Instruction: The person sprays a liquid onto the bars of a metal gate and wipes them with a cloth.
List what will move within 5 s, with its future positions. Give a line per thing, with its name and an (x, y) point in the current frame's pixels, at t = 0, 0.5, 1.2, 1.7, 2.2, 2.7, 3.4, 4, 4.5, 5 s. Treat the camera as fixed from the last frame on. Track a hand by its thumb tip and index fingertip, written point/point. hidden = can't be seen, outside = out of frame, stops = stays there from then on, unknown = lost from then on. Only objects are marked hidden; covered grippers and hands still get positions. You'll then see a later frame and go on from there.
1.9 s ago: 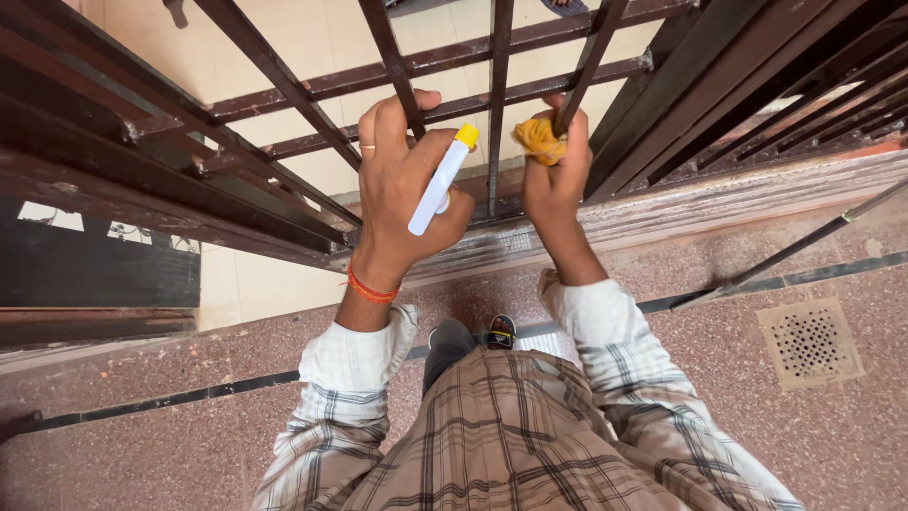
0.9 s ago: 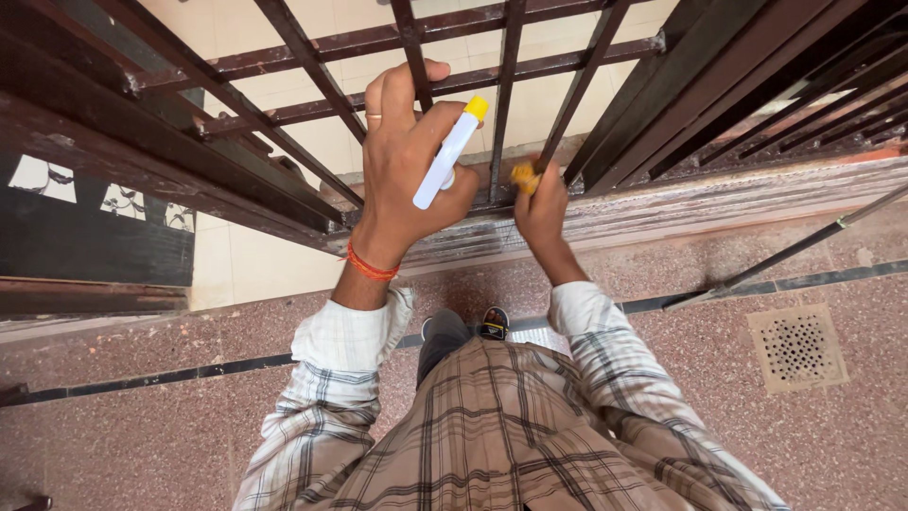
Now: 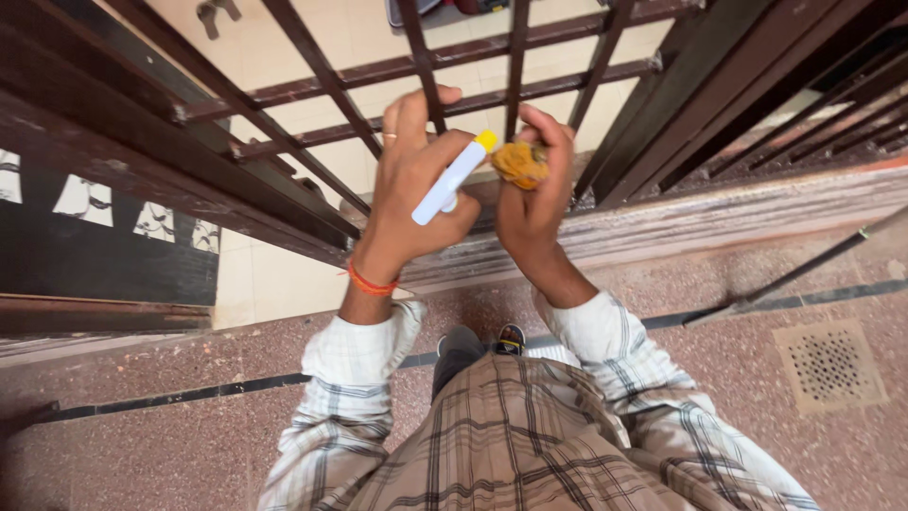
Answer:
spray bottle with white and yellow head: (451, 183) (458, 187) (443, 197) (449, 186) (478, 174) (467, 177) stops
small yellow cloth: (519, 165) (513, 140) (502, 158) (507, 185) hidden hidden (508, 135) hidden hidden hidden
left hand: (458, 189)/(477, 149) (462, 193)/(483, 151) (445, 199)/(464, 163) (458, 179)/(458, 154) (476, 172)/(486, 147) (494, 162)/(483, 137) (490, 160)/(478, 137) (477, 165)/(476, 142) (491, 168)/(476, 140) (472, 169)/(475, 146)
right hand: (517, 171)/(535, 114) (503, 150)/(492, 126) (496, 163)/(488, 142) (479, 175)/(494, 149) (486, 202)/(493, 193) (501, 155)/(515, 142) (507, 145)/(520, 134) (482, 201)/(491, 187) (490, 159)/(503, 155) (478, 196)/(488, 185)

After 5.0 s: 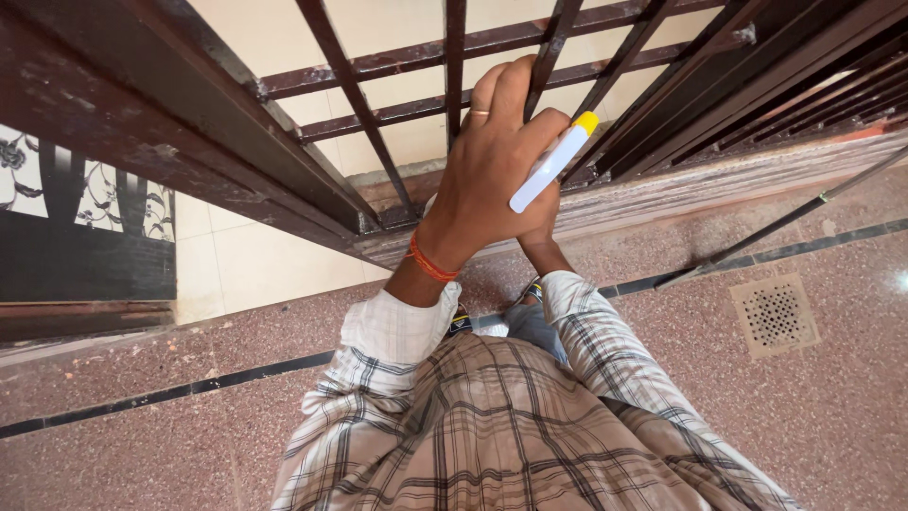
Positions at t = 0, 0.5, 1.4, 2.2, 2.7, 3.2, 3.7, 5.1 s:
spray bottle with white and yellow head: (549, 168) (553, 168) (448, 217) (456, 190) (448, 195) (445, 201) stops
small yellow cloth: hidden (556, 228) (554, 155) (530, 99) (526, 115) (525, 109) (510, 147) (506, 165)
left hand: (553, 152)/(562, 127) (547, 161)/(562, 129) (461, 223)/(483, 176) (468, 189)/(484, 152) (464, 201)/(482, 168) (462, 209)/(478, 176) (461, 210)/(481, 173) (458, 219)/(482, 172)
right hand: (510, 176)/(518, 164) (555, 221)/(560, 201) (549, 162)/(581, 138) (526, 102)/(553, 75) (523, 116)/(550, 93) (512, 106)/(519, 89) (502, 148)/(503, 137) (488, 164)/(499, 150)

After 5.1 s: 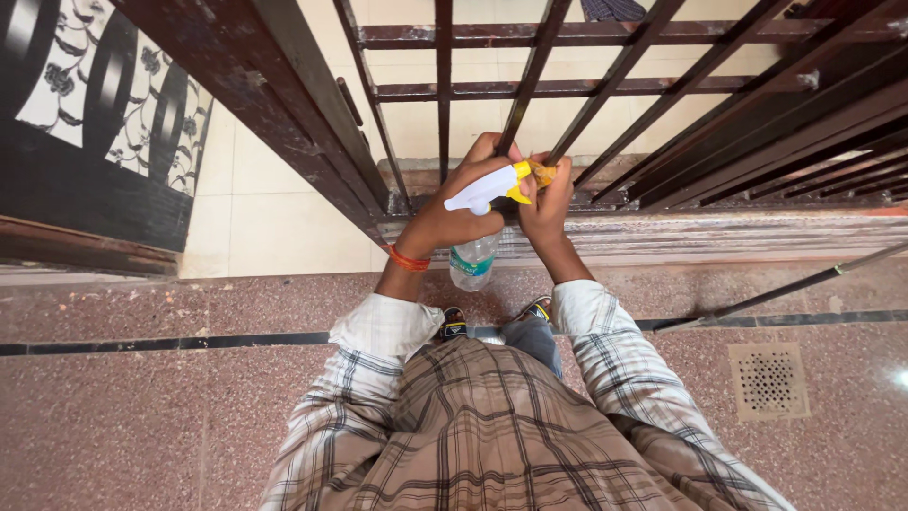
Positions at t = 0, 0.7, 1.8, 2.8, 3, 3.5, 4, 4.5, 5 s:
spray bottle with white and yellow head: (481, 200) (478, 197) (502, 190) stops
small yellow cloth: (543, 175) hidden (620, 116) (651, 56) outside (667, 13) (643, 51) outside outside
left hand: (494, 215)/(526, 174) (500, 213)/(523, 181) (514, 204)/(544, 176) (519, 204)/(544, 180) stops
right hand: (527, 170)/(540, 159) (515, 199)/(524, 181) (631, 122)/(640, 92) (647, 58)/(663, 48) outside (674, 23)/(682, 7) (644, 65)/(651, 54) (695, 1)/outside (610, 11)/outside

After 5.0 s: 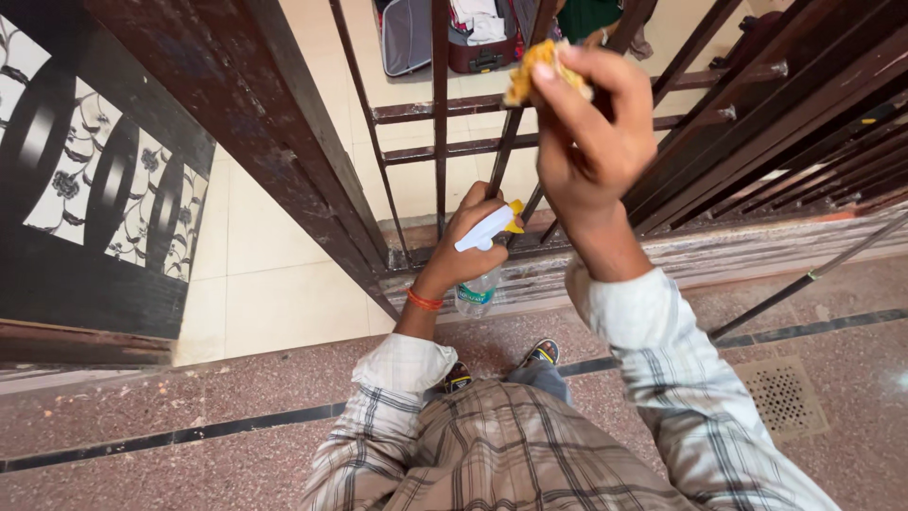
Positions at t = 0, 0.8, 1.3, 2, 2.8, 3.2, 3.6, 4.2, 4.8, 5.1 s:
spray bottle with white and yellow head: (484, 238) (483, 240) (484, 240) (481, 241) (408, 273) (406, 260) (404, 260) (408, 255) (408, 260) (402, 261)
small yellow cloth: (541, 71) (527, 56) (521, 70) (504, 158) (495, 193) (471, 224) (476, 206) (465, 249) (467, 251) (464, 239)
left hand: (500, 246)/(518, 225) (499, 247)/(517, 223) (500, 247)/(517, 222) (499, 250)/(513, 206) (422, 271)/(429, 240) (420, 262)/(434, 229) (419, 264)/(429, 230) (423, 260)/(436, 222) (422, 266)/(436, 235) (418, 265)/(430, 234)
right hand: (543, 90)/(545, 76) (534, 75)/(523, 63) (531, 83)/(514, 75) (513, 167)/(499, 158) (496, 201)/(488, 196) (477, 235)/(466, 232) (481, 221)/(470, 215) (472, 257)/(462, 249) (475, 260)/(464, 253) (476, 246)/(469, 238)

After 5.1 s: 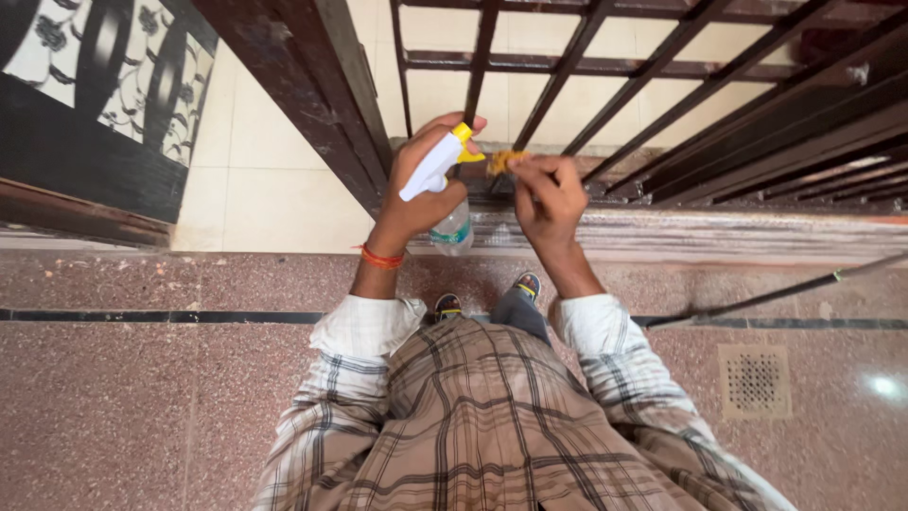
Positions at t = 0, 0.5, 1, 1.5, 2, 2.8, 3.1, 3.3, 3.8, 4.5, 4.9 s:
spray bottle with white and yellow head: (436, 175) (439, 173) (441, 175) (443, 174) (443, 177) (434, 236) (465, 273) (476, 270) (514, 190) (485, 136) (473, 136)
small yellow cloth: (506, 162) (495, 182) (502, 161) (493, 185) (495, 192) (536, 103) (552, 131) (599, 83) (710, 52) outside outside
left hand: (452, 183)/(473, 149) (457, 179)/(476, 150) (456, 177)/(475, 145) (459, 177)/(476, 145) (459, 183)/(477, 150) (456, 229)/(461, 190) (484, 265)/(486, 228) (494, 261)/(501, 220) (534, 183)/(576, 132) (499, 150)/(567, 116) (490, 162)/(532, 144)
right hand: (518, 173)/(514, 162) (505, 194)/(500, 187) (514, 170)/(512, 162) (505, 195)/(498, 185) (505, 202)/(499, 194) (548, 128)/(555, 120) (555, 145)/(559, 141) (600, 98)/(611, 93) (707, 65)/(730, 60) outside outside

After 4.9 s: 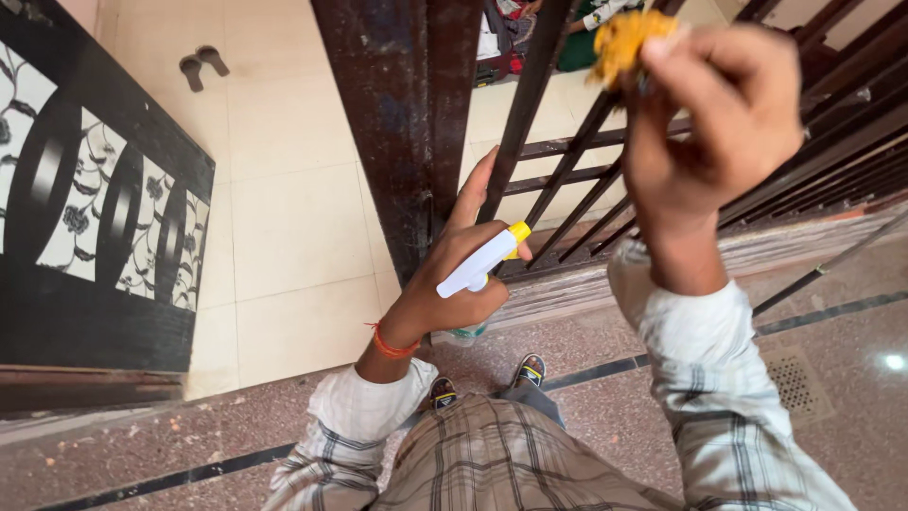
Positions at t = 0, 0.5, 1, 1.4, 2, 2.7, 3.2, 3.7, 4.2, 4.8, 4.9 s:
small yellow cloth: (630, 45) (550, 171) (558, 155) (554, 171) (515, 233) (523, 223) (529, 216) (519, 221) hidden hidden hidden
right hand: (656, 68)/(660, 48) (558, 183)/(562, 175) (571, 171)/(572, 163) (563, 186)/(564, 178) (523, 252)/(528, 247) (516, 255)/(521, 254) (543, 228)/(540, 223) (531, 237)/(530, 230) (501, 275)/(497, 266) (510, 268)/(509, 262) (501, 279)/(496, 274)

